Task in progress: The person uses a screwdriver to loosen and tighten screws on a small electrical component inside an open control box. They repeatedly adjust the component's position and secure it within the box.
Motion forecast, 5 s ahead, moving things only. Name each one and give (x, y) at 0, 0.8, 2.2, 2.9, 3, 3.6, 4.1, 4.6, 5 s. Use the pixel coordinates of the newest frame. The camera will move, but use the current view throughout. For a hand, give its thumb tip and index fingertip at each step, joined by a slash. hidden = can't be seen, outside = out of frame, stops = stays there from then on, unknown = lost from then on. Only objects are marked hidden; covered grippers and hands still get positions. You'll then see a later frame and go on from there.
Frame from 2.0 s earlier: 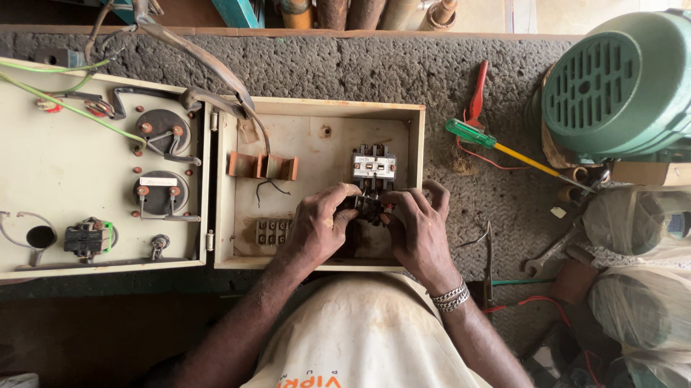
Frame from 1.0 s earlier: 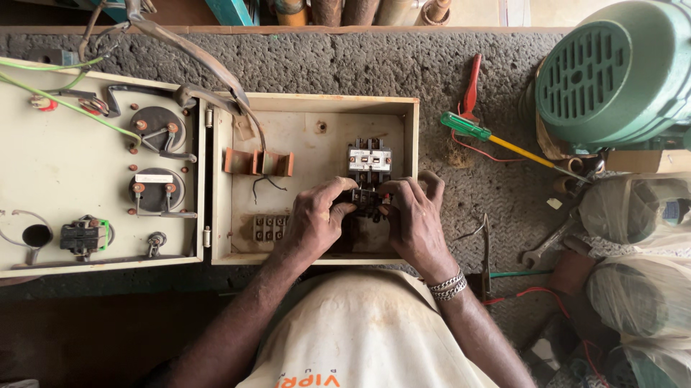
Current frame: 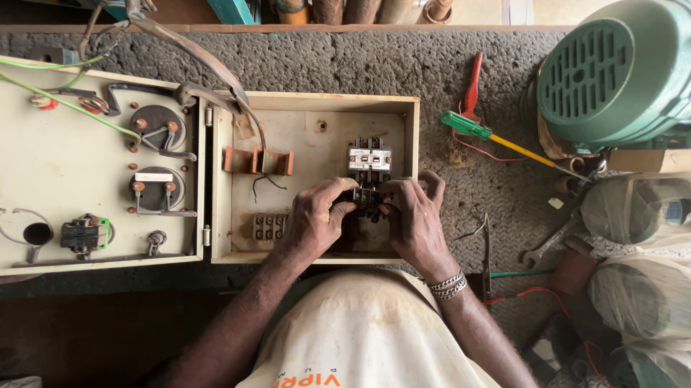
green-handled screwdriver with yellow shaft: (503, 141) (503, 141) (477, 283) (433, 287) (421, 296) (420, 286) (423, 274) (412, 285) (406, 295)
right hand: (387, 207)/(383, 185) (383, 212)/(382, 184) (432, 241)/(426, 241) (394, 238)/(398, 234) (389, 243)/(391, 242) (387, 246)/(393, 237) (396, 243)/(392, 230) (381, 245)/(386, 234) (381, 250)/(382, 241)

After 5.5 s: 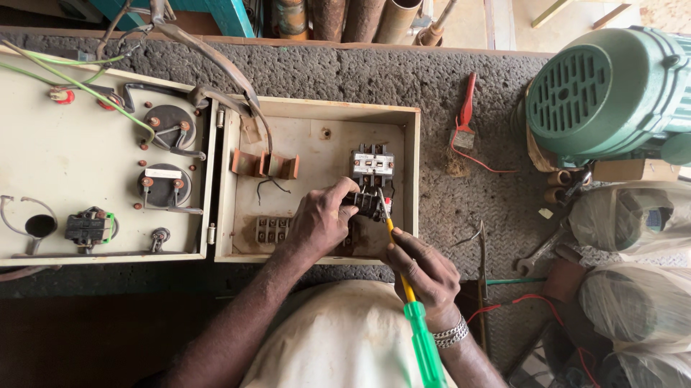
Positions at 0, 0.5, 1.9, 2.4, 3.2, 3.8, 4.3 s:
green-handled screwdriver with yellow shaft: (410, 297) (406, 301) (433, 160) stops
left hand: (355, 206)/(353, 190) (352, 204)/(351, 189) (350, 207)/(349, 190) (351, 206)/(352, 192) (354, 206)/(358, 186) (370, 212)/(352, 189) (375, 214)/(355, 190)
right hand: (386, 252)/(389, 244) (384, 258)/(385, 248) (410, 213)/(417, 184) (394, 212)/(392, 194) (395, 215)/(390, 187) stops

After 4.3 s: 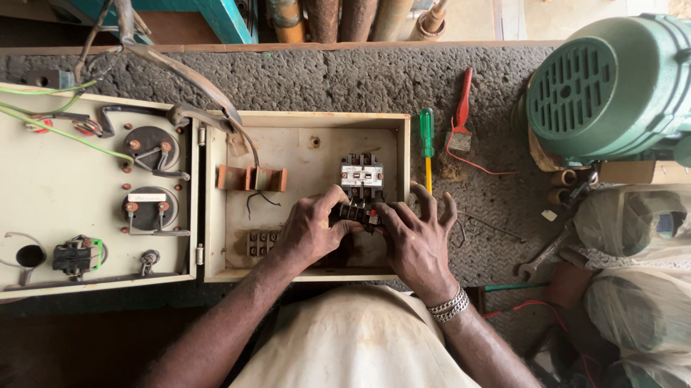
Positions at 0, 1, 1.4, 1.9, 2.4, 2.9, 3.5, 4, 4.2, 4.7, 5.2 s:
green-handled screwdriver with yellow shaft: (428, 165) (474, 154) (484, 185) (452, 183) (440, 189) (440, 211) (409, 188) (416, 193) stops
right hand: (382, 229)/(377, 200) (520, 108)/(502, 113) (535, 170)/(667, 169) (465, 184)/(591, 172) (449, 186)/(567, 175) (464, 206)/(554, 212) (419, 198)/(481, 148) (448, 219)/(488, 176) (440, 202)/(497, 160) (452, 209)/(489, 170) (464, 197)/(491, 154)

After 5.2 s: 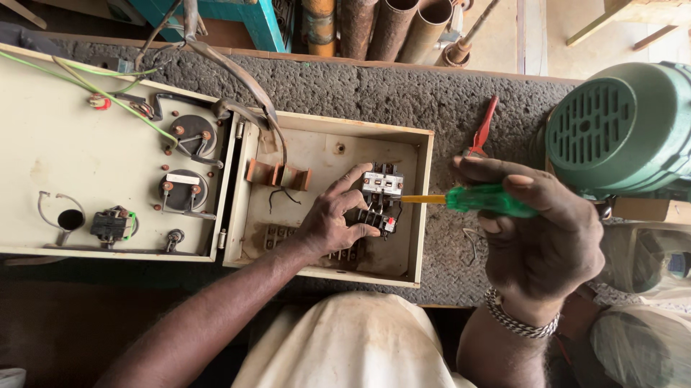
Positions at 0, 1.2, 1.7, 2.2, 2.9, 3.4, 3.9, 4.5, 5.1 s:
green-handled screwdriver with yellow shaft: (444, 198) (438, 198) (438, 207) (443, 198) (435, 153) stops
right hand: (488, 206)/(518, 168) (469, 202)/(534, 162) (477, 197)/(528, 178) (482, 192)/(537, 168) (403, 241)/(401, 211) (399, 233)/(399, 212) (401, 233)/(399, 207) (396, 232)/(397, 212) (403, 231)/(402, 205)

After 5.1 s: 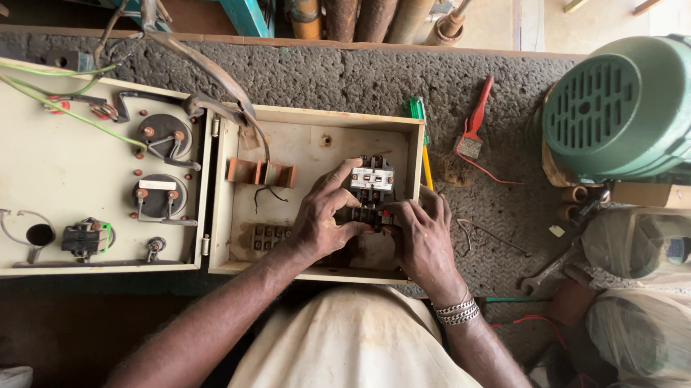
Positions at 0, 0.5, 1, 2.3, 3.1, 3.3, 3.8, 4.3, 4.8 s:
left hand: (372, 230)/(350, 209) (367, 229)/(350, 210) (375, 221)/(355, 167) (373, 229)/(367, 159) (369, 225)/(369, 162) (370, 224)/(369, 161) (360, 228)/(345, 187) (358, 223)/(350, 208) (355, 222)/(345, 206)
right hand: (390, 230)/(387, 203) (389, 230)/(390, 209) (390, 226)/(394, 196) (385, 230)/(380, 161) (380, 236)/(379, 162) (380, 238)/(388, 162) (379, 235)/(384, 201) (376, 228)/(378, 209) (374, 225)/(377, 206)

